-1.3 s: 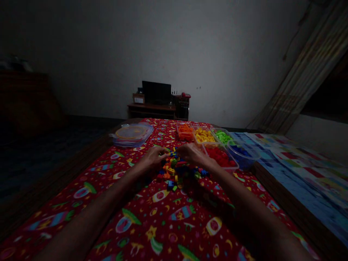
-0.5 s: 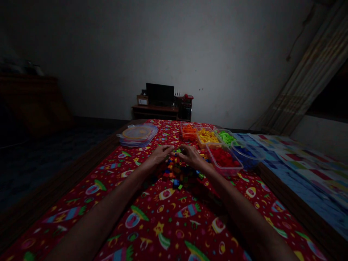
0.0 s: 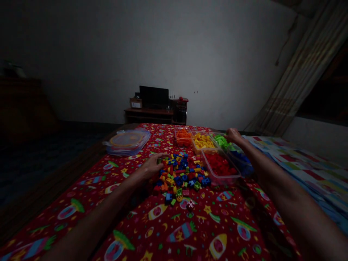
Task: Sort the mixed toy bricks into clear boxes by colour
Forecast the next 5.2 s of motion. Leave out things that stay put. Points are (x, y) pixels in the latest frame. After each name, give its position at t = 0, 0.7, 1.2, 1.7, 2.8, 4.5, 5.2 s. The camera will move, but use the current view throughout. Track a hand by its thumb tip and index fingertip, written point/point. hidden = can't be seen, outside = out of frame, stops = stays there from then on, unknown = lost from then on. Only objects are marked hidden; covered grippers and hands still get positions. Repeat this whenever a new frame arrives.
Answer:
small bunch of green bricks: hidden (144, 158) (147, 162) hidden (164, 166) hidden hidden
left hand: (167, 165)/(171, 158) (149, 160)/(151, 156) (152, 168)/(154, 166) (155, 173)/(156, 172) (174, 171)/(173, 169) (169, 169)/(172, 170) (169, 170)/(172, 170)
right hand: (223, 137)/(225, 139) (164, 157)/(160, 159) (186, 157)/(181, 160) (198, 189)/(196, 185) (189, 173)/(186, 172) (220, 139)/(217, 136) (215, 135)/(214, 135)

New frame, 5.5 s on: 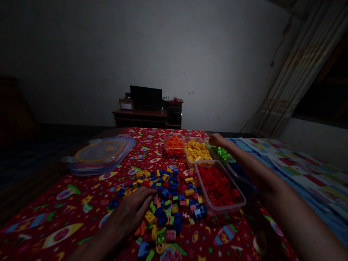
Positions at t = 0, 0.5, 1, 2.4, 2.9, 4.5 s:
small bunch of green bricks: hidden hidden hidden (133, 192) (146, 200) hidden
left hand: (151, 197)/(157, 196) (151, 196)/(157, 195) (151, 197)/(157, 195) (145, 197)/(149, 191) (150, 182)/(158, 187) (136, 190)/(143, 178)
right hand: (211, 143)/(209, 144) (216, 147)/(209, 146) (223, 146)/(220, 148) (175, 201)/(170, 198) (157, 194)/(156, 189) (171, 174)/(165, 169)

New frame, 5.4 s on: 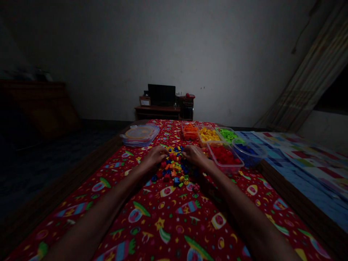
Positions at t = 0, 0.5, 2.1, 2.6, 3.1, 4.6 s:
small bunch of yellow bricks: hidden hidden (171, 151) (170, 150) (193, 139) hidden
left hand: (166, 156)/(169, 155) (168, 158)/(167, 159) (172, 148)/(173, 147) (173, 143)/(174, 141) unknown
right hand: (184, 153)/(185, 155) (186, 156)/(186, 154) (179, 143)/(178, 148) (175, 149)/(175, 151) (187, 139)/(191, 143) (174, 151)/(172, 152)

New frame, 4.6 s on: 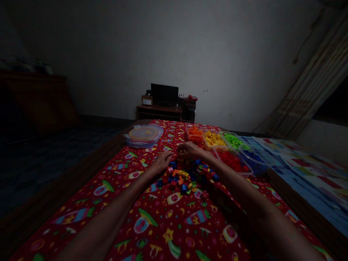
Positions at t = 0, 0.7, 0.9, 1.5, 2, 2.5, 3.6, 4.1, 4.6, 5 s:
left hand: (171, 157)/(174, 154) (178, 161)/(181, 159) (177, 159)/(178, 154) (184, 156)/(182, 149) (173, 152)/(176, 152) (169, 153)/(172, 152) (170, 168)/(168, 169) (168, 159)/(170, 158) (174, 162)/(173, 164) (169, 164)/(172, 165)
right hand: (181, 155)/(178, 155) (189, 156)/(186, 156) (189, 164)/(187, 165) (183, 159)/(182, 158) (213, 132)/(214, 136) (197, 136)/(198, 141) (188, 166)/(188, 166) (186, 162)/(183, 161) unknown

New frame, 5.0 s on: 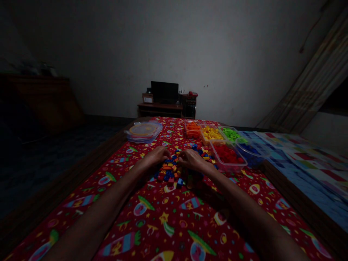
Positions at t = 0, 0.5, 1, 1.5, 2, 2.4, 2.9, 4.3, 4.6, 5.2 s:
small bunch of red bricks: hidden hidden hidden hidden hidden hidden hidden hidden (189, 145) (222, 137)
left hand: (167, 158)/(170, 158) (179, 149)/(176, 152) (187, 148)/(187, 143) (195, 162)/(199, 157) (199, 178)/(202, 175) (187, 161)/(190, 157) (175, 154)/(177, 156) (182, 143)/(181, 140) (186, 143)/(183, 141) (196, 155)/(199, 152)
right hand: (180, 159)/(182, 162) (178, 149)/(177, 149) (180, 153)/(177, 149) (220, 141)/(221, 140) (204, 141)/(201, 140) (194, 150)/(195, 152) (201, 152)/(199, 151) (189, 147)/(188, 145) (182, 150)/(182, 147) (218, 139)/(218, 138)

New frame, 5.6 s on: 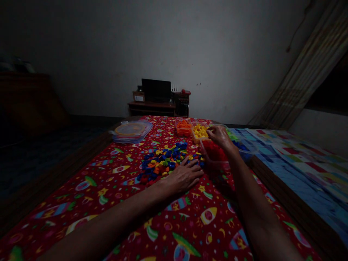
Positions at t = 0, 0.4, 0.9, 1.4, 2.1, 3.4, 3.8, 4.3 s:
left hand: (199, 180)/(204, 176) (181, 163)/(183, 163) (167, 155)/(172, 156) (178, 172)/(178, 169) (175, 149)/(176, 151) (174, 147)/(165, 155) (171, 138)/(171, 146) (165, 130)/(169, 133)
right hand: (208, 131)/(206, 132) (192, 152)/(188, 150) (188, 152)/(185, 151) (186, 154)/(187, 151) (178, 153)/(179, 155) (177, 149)/(174, 147) (174, 148)/(172, 144) (189, 144)/(187, 142)

